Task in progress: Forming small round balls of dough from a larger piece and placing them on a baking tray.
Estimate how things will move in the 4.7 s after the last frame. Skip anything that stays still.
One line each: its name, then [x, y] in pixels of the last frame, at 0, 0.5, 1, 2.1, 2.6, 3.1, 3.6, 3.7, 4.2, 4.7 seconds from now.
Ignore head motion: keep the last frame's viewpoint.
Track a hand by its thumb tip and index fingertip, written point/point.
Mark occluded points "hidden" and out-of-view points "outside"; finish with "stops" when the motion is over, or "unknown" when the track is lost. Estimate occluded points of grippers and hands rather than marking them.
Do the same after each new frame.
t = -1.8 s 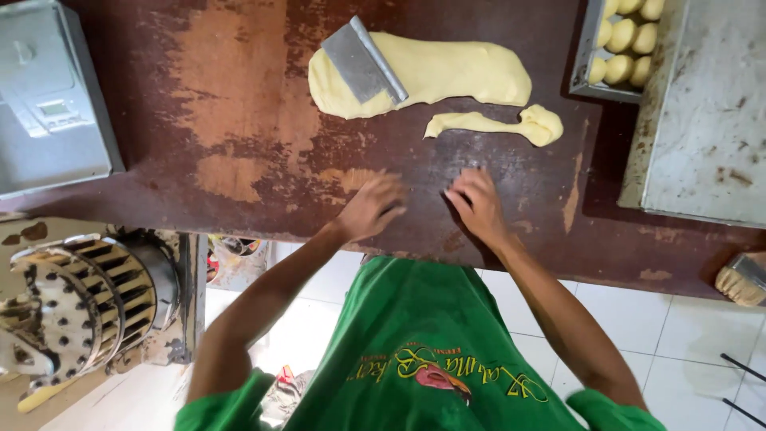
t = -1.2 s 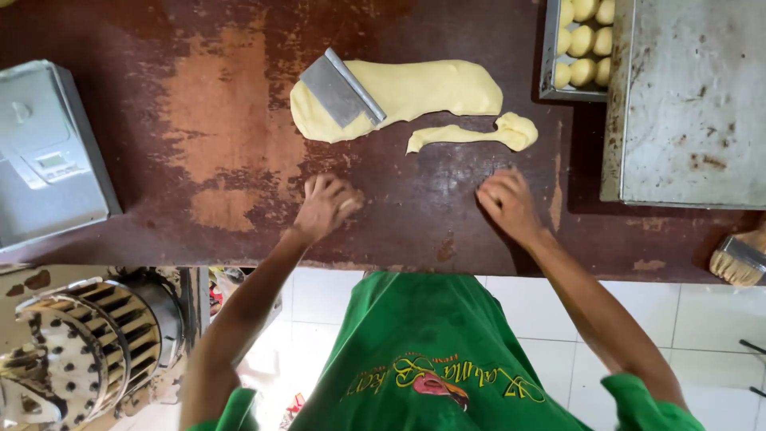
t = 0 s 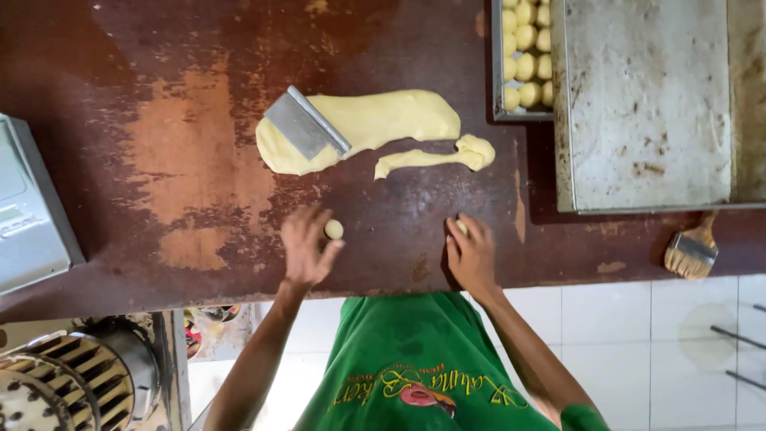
small dough ball: [462, 226] [595, 173] stops
small dough ball: [334, 229] [328, 229] [328, 229] hidden hidden hidden [594, 177] [661, 157] [652, 158] [645, 168]
left hand: [342, 240]/[330, 215] [314, 231]/[306, 220] [313, 237]/[304, 225] [338, 241]/[329, 220] [337, 244]/[326, 225] [335, 239]/[326, 223] [339, 235]/[331, 221] [340, 235]/[332, 221] [342, 237]/[334, 222] [420, 177]/[425, 156]
right hand: [446, 239]/[446, 220] [583, 186]/[597, 161] [582, 176]/[597, 158] [436, 198]/[440, 189] [416, 216]/[422, 206] [422, 228]/[422, 216] [584, 188]/[591, 167] [648, 166]/[658, 139] [636, 161]/[647, 146] [465, 156]/[472, 126]

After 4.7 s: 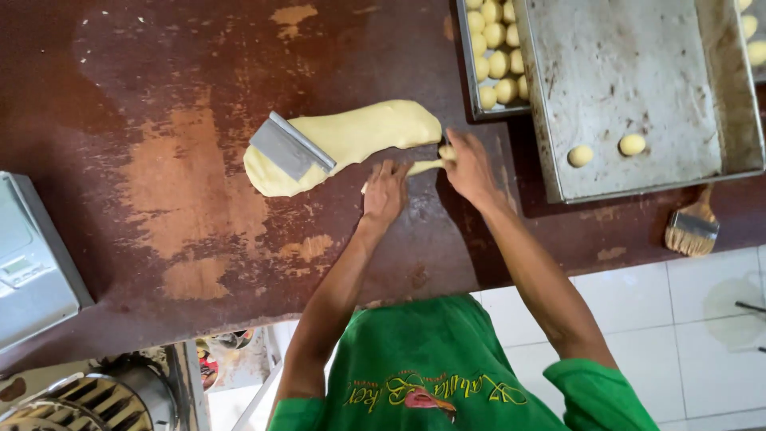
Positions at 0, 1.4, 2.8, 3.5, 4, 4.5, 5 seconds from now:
thin strip of dough: [419, 166] [333, 223] [287, 228] stops
small dough ball: hidden hidden [444, 226] [402, 257] hidden hidden hidden
small dough ball: hidden hidden [438, 203] [376, 258] [334, 258] [336, 257] [331, 247]
left hand: [406, 182]/[408, 162] [374, 240]/[374, 230] [441, 209]/[442, 197] [383, 260]/[384, 252] [350, 261]/[337, 240] [357, 260]/[343, 243] [341, 255]/[343, 239]
right hand: [448, 157]/[452, 127] [426, 231]/[428, 211] [443, 228]/[443, 217] [397, 247]/[393, 247] [423, 154]/[429, 140] [439, 196]/[450, 175] [456, 183]/[453, 164]

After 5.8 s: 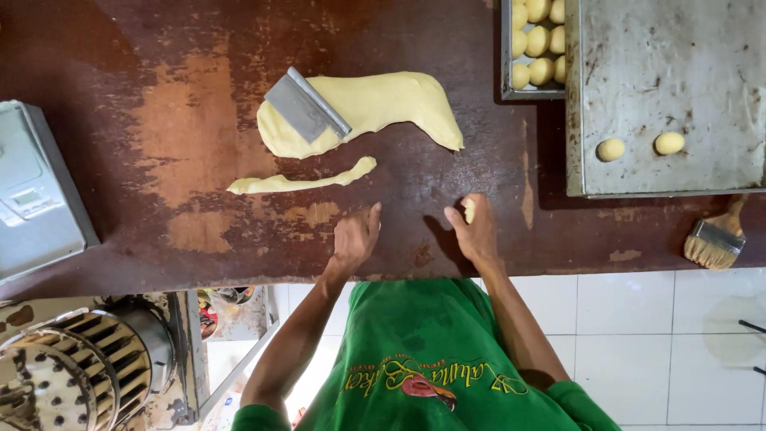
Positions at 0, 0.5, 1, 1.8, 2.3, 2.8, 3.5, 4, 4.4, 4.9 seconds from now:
left hand: [372, 215]/[370, 212] [420, 231]/[417, 195] [434, 240]/[439, 218] [437, 222]/[431, 211] [445, 230]/[442, 213] [429, 254]/[425, 241] [437, 209]/[435, 197] [394, 204]/[393, 189] [397, 205]/[387, 189] [395, 209]/[385, 191]
right hand: [450, 209]/[464, 203] [467, 190]/[488, 161] [462, 182]/[481, 150] [470, 179]/[475, 168] [456, 186]/[465, 172] [467, 209]/[471, 199] [468, 164]/[469, 156] [455, 140]/[464, 126] [480, 186]/[483, 162] [492, 154]/[504, 133]

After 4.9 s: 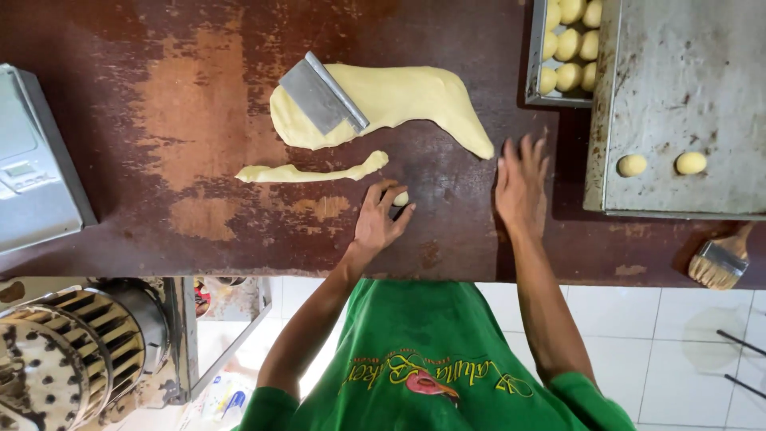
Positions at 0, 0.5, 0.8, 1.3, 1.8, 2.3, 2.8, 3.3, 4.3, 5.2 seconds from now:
small dough ball: hidden hidden hidden hidden hidden hidden hidden hidden [446, 189] [447, 228]
small dough ball: [400, 199] [398, 200] [394, 208] hidden hidden hidden [361, 226] [355, 227] [344, 231] [361, 207]
left hand: [411, 207]/[403, 188] [401, 207]/[403, 193] [396, 210]/[397, 200] [443, 253]/[448, 238] [398, 232]/[399, 226] [406, 216]/[409, 207] [363, 231]/[367, 218] [360, 256]/[363, 247] [349, 232]/[349, 215] [395, 184]/[400, 177]
right hand: [511, 158]/[525, 139] [534, 196]/[520, 212] [490, 214]/[491, 209] [469, 228]/[475, 210] [499, 210]/[500, 207] [493, 190]/[505, 181] [461, 214]/[457, 207] [421, 210]/[422, 203] [445, 186]/[443, 177] [450, 222]/[445, 221]

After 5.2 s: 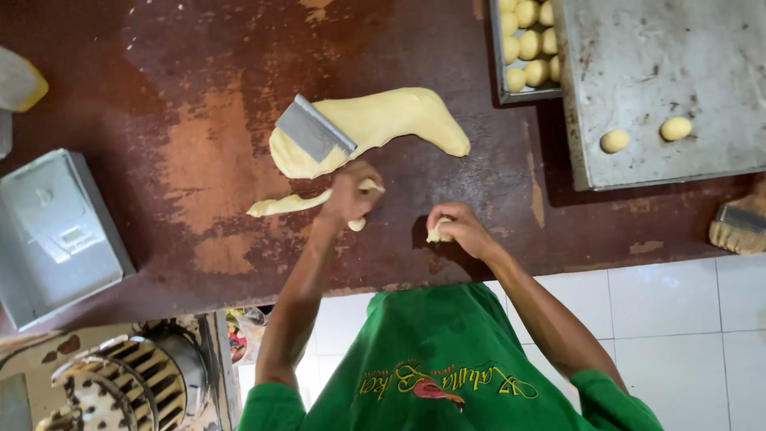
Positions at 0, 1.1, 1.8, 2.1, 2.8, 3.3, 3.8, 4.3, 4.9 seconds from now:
thin strip of dough: [312, 201] [295, 202] stops
small dough ball: [438, 232] hidden [435, 204] [388, 190] hidden hidden [349, 186] [391, 207] [717, 115]
small dough ball: [357, 223] [357, 223] [345, 237] [340, 243] [330, 239] stops
left hand: [380, 199]/[384, 192] [355, 233]/[315, 210] [359, 247]/[343, 219] [338, 250]/[334, 235] [341, 251]/[303, 226] [343, 246]/[308, 222] [342, 242]/[307, 221] [344, 243]/[312, 220] [347, 239]/[318, 218]
right hand: [439, 226]/[435, 226] [461, 243]/[462, 227] [440, 210]/[435, 199] [377, 198]/[380, 172] [394, 212]/[394, 204] [378, 194]/[383, 188] [365, 189]/[362, 179] [393, 222]/[390, 187] [694, 133]/[699, 110]

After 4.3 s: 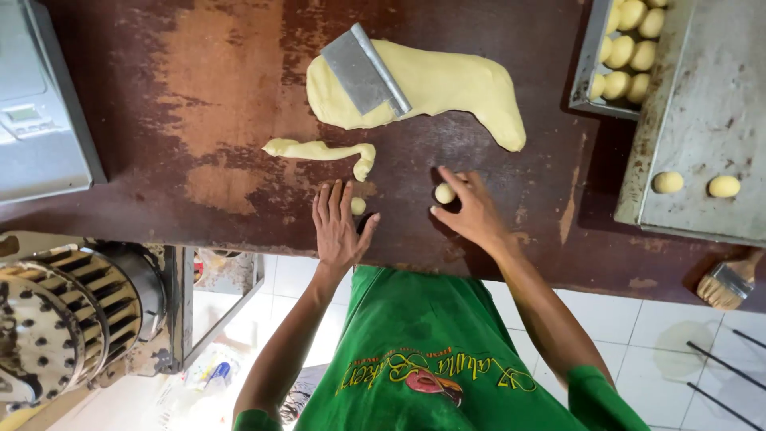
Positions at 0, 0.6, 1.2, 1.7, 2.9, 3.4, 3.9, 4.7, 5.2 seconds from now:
small dough ball: [445, 193] outside outside hidden outside hidden hidden hidden hidden
small dough ball: [357, 206] [357, 206] [357, 206] [363, 212] hidden [494, 204] hidden hidden hidden
left hand: [377, 215]/[347, 182] [380, 212]/[357, 182] [382, 213]/[355, 185] [375, 217]/[364, 199] [516, 142]/[507, 124] [520, 169]/[516, 139] [369, 213]/[343, 182] [368, 215]/[340, 185] [367, 216]/[338, 186]
right hand: [436, 208]/[443, 170] [753, 202]/outside outside [492, 186]/[484, 175] [530, 188]/[527, 187] [516, 215]/[512, 204] [466, 226]/[470, 208] [527, 138]/[535, 129] [532, 155]/[549, 137]

